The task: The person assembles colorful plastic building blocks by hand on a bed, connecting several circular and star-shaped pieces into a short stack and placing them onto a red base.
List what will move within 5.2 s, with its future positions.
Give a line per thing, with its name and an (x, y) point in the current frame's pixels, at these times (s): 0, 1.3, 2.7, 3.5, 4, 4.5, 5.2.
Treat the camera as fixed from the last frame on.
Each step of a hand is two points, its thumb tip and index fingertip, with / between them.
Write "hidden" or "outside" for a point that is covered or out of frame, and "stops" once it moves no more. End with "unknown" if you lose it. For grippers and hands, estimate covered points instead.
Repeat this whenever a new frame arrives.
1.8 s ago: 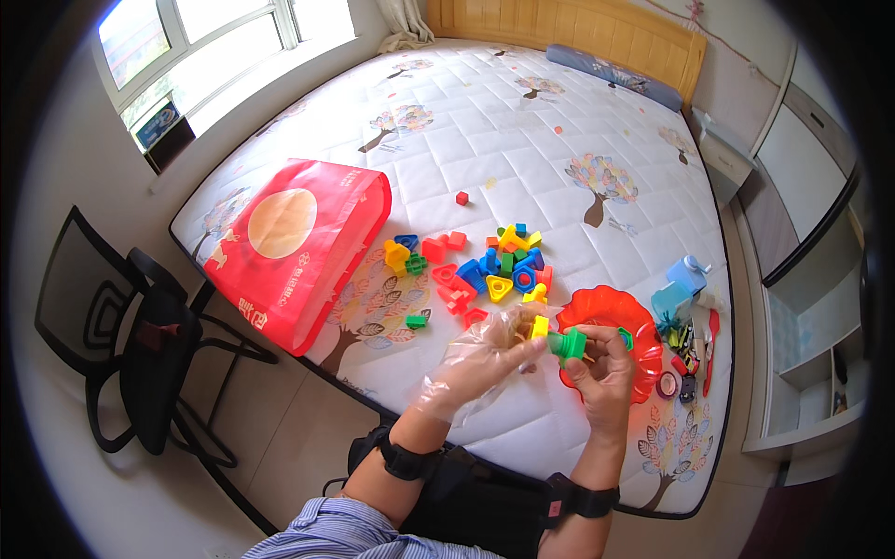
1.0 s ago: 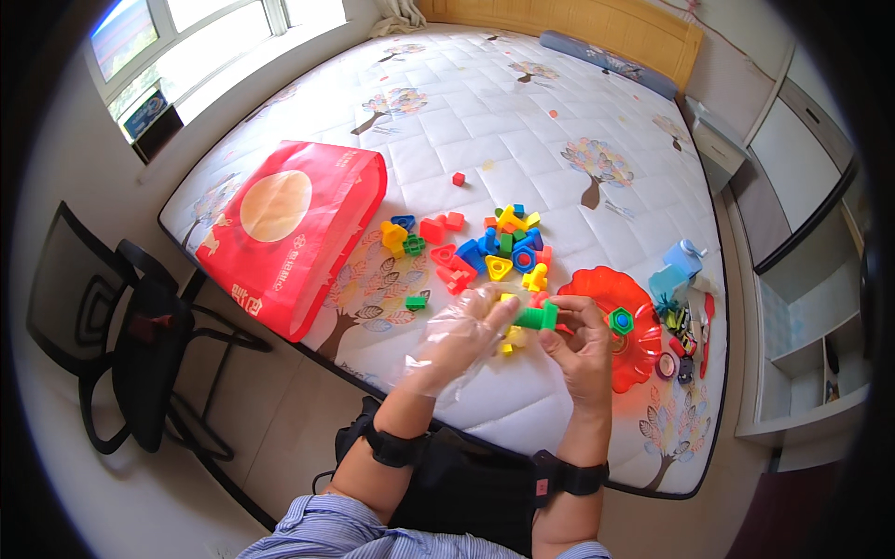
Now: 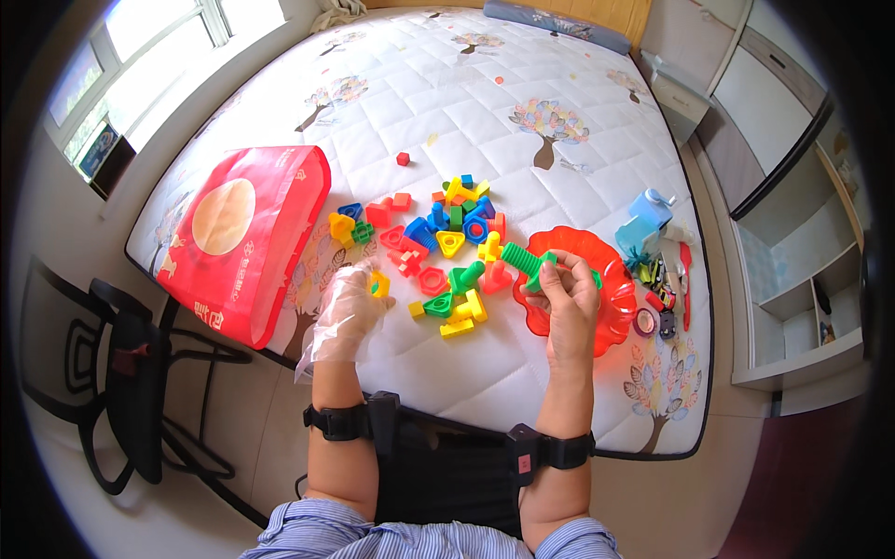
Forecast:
green toy bolt: (529, 264) (562, 266) (549, 270) (539, 271) (517, 279) (458, 252) (458, 252)
blue hexagonal nut: (475, 229) (475, 229) (461, 286) (455, 290) (421, 259) (398, 245) (439, 250)
green toy bolt: (466, 277) (466, 277) (466, 277) (466, 277) (466, 277) (479, 301) (491, 296)
left hand: (376, 291)/(362, 273) (440, 286)/(431, 268) (452, 296)/(459, 280) (439, 305)/(444, 283) (413, 281)/(407, 253) (396, 277)/(386, 252) (426, 281)/(427, 258)
right hand: (531, 269)/(534, 263) (566, 280)/(566, 272) (550, 284)/(550, 275) (543, 283)/(543, 274) (513, 289)/(519, 277) (472, 323)/(484, 300) (476, 311)/(490, 285)

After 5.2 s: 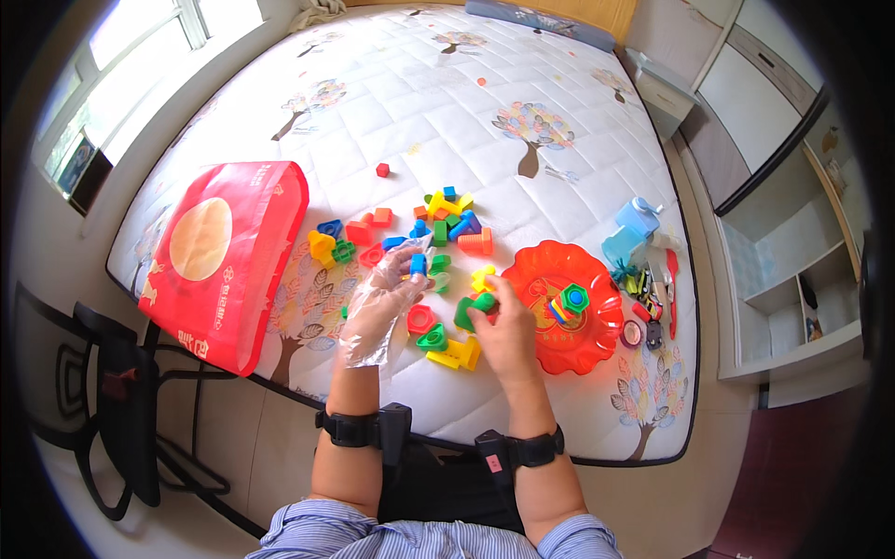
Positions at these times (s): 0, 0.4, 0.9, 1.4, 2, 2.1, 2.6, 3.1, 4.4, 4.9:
blue hexagonal nut: (418, 266) (398, 260) (418, 267) (444, 289) (454, 297) (453, 296) (384, 259) (351, 266) (450, 286) (449, 287)
green toy bolt: (473, 310) (444, 292) (451, 279) stops
slim yellow toy bolt: (482, 279) (482, 279) (496, 283) (470, 300) (452, 297) (449, 296) (478, 292) (489, 289) (486, 265) (486, 265)
red toy bolt: (475, 242) (475, 242) (475, 242) (475, 242) (475, 242) (475, 242) (475, 242) (475, 242) (478, 294) (481, 294)
left hand: (406, 294)/(406, 269) (385, 287)/(384, 261) (394, 286)/(400, 263) (427, 324)/(432, 285) (438, 333)/(434, 287) (437, 333)/(433, 287) (377, 285)/(366, 253) (348, 281)/(335, 257) (440, 327)/(434, 283) (441, 327)/(439, 285)
right hand: (458, 320)/(472, 293) (445, 300)/(459, 284) (469, 298)/(479, 273) (448, 314)/(446, 299) (453, 309)/(451, 295) (455, 309)/(454, 295) (479, 305)/(482, 289) (474, 305)/(491, 291) (465, 323)/(470, 301) (480, 315)/(485, 287)

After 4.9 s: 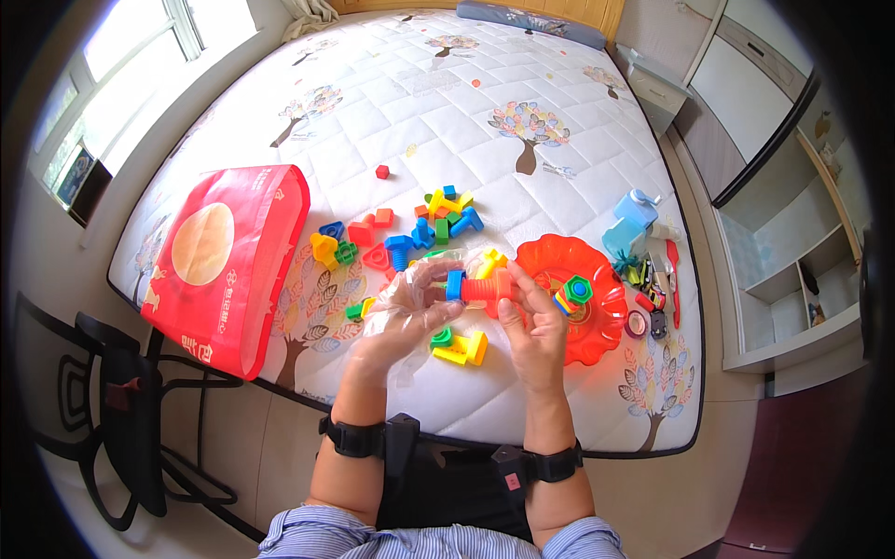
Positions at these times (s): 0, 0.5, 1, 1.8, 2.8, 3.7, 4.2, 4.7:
blue hexagonal nut: (454, 285) (469, 290) (474, 294) (481, 293) (320, 256) (337, 284) (316, 285) (296, 286)
red toy bolt: (487, 289) (501, 295) (503, 296) (512, 297) (491, 302) (492, 320) stops
left hand: (447, 325)/(444, 284) (459, 324)/(455, 284) (457, 301)/(456, 285) (473, 326)/(467, 279) (333, 255)/(321, 245) (318, 273)/(311, 262) (330, 268)/(326, 257) (389, 308)/(393, 296)
right hand: (486, 312)/(490, 284) (487, 318)/(500, 285) (480, 326)/(499, 297) (493, 318)/(508, 291) (478, 328)/(484, 299) (491, 309)/(486, 298) (499, 328)/(496, 319) (480, 363)/(491, 346)

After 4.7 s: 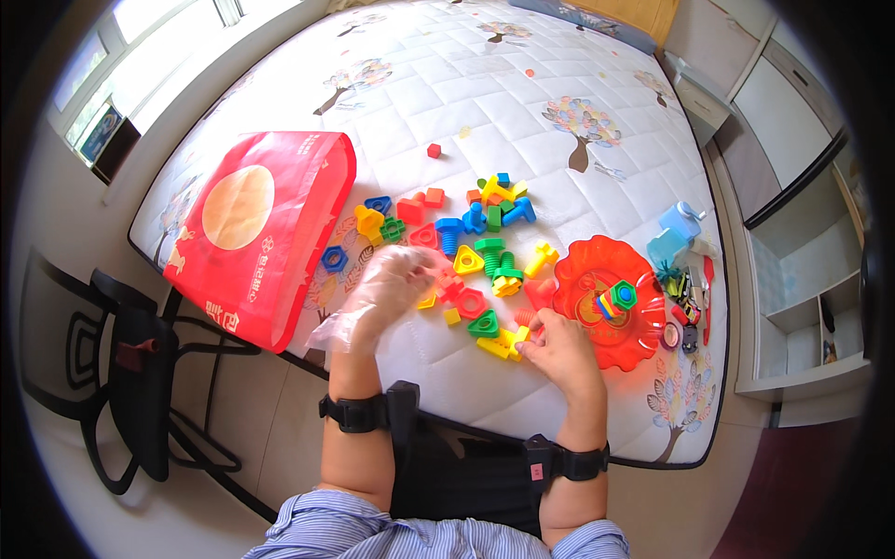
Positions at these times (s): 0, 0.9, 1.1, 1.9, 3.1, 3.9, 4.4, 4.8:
thick yellow toy bolt: (513, 341) (498, 311) (495, 313) (511, 295) (529, 298) stops
red toy nut: (470, 302) (450, 269) (456, 261) (476, 278) (491, 284) (500, 274) (508, 275) (500, 280)
left hand: (427, 290)/(432, 278) (437, 301)/(438, 273) (437, 302)/(434, 260) (453, 322)/(460, 268) (469, 323)/(479, 277) (465, 305)/(456, 251) (460, 300)/(450, 243) (475, 306)/(462, 253)
right hand: (511, 356)/(523, 340) (478, 338)/(491, 304) (478, 338)/(490, 307) (477, 327)/(489, 287) (516, 295)/(507, 286) (521, 291)/(512, 283) (522, 294)/(518, 282) (513, 297)/(511, 286)

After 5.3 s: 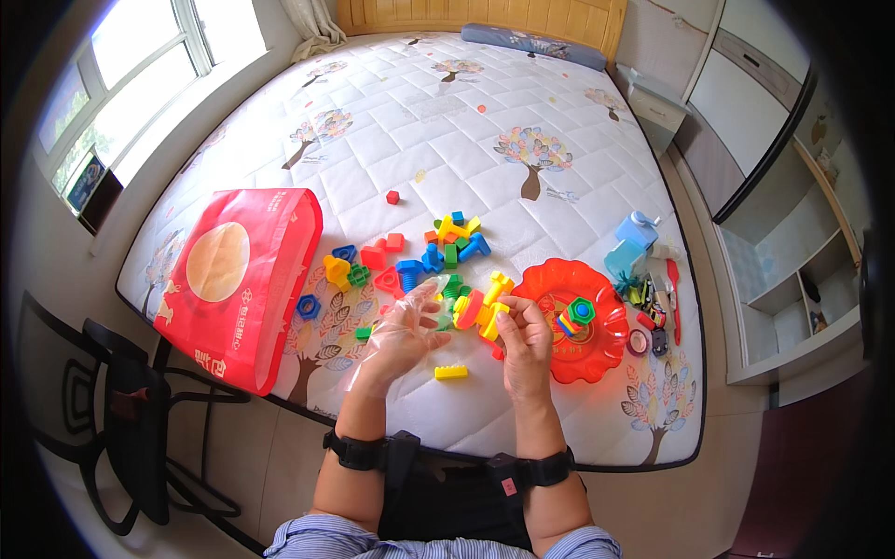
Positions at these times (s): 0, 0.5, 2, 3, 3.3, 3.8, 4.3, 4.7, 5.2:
thick yellow toy bolt: (480, 314) (472, 313) (464, 314) (473, 311) (473, 311) (464, 314) (469, 313) (463, 317) (464, 324)
left hand: (441, 340)/(424, 304) (452, 344)/(440, 298) (449, 339)/(446, 313) (438, 347)/(420, 288) (438, 350)/(421, 295) (450, 352)/(429, 291) (435, 348)/(415, 295) (460, 359)/(449, 315) (461, 368)/(450, 320)
right hand: (484, 326)/(483, 313) (478, 330)/(477, 315) (463, 335)/(468, 317) (471, 333)/(488, 308) (471, 335)/(488, 308) (461, 342)/(482, 310) (471, 339)/(488, 308) (465, 343)/(479, 312) (473, 340)/(471, 318)

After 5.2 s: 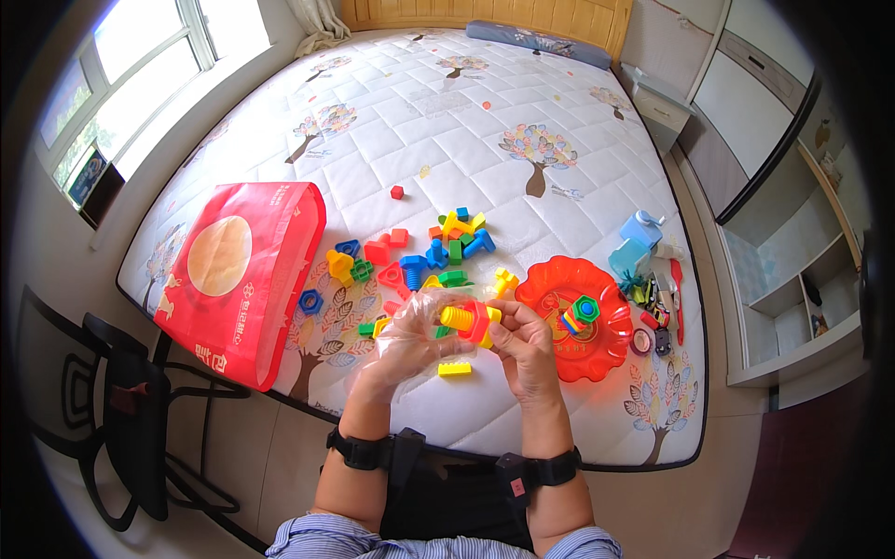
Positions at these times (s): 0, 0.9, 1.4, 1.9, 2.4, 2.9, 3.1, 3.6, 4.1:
thick yellow toy bolt: (468, 321) (467, 321) (469, 319) (522, 295) (523, 300) (531, 295) (540, 295) (527, 294) (530, 295)
red toy nut: (477, 323) (479, 323) (479, 320) (527, 300) (528, 303) (534, 299) (543, 299) (531, 299) (534, 300)
yellow star-shaped piece: hidden hidden hidden (469, 314) (469, 314) (469, 314) (462, 309) (443, 311) (449, 315)
left hand: (464, 366)/(455, 317) (464, 365)/(453, 317) (468, 362)/(453, 315) (336, 289)/(336, 272) (382, 308)/(383, 294) (453, 336)/(446, 306) (440, 323)/(439, 299) (401, 277)/(400, 264) (443, 342)/(440, 319)
right hand: (477, 337)/(475, 315) (477, 337)/(476, 317) (477, 338)/(478, 316) (530, 311)/(527, 298) (536, 312)/(535, 302) (544, 308)/(540, 294) (553, 307)/(549, 292) (543, 298)/(541, 283) (545, 298)/(543, 284)

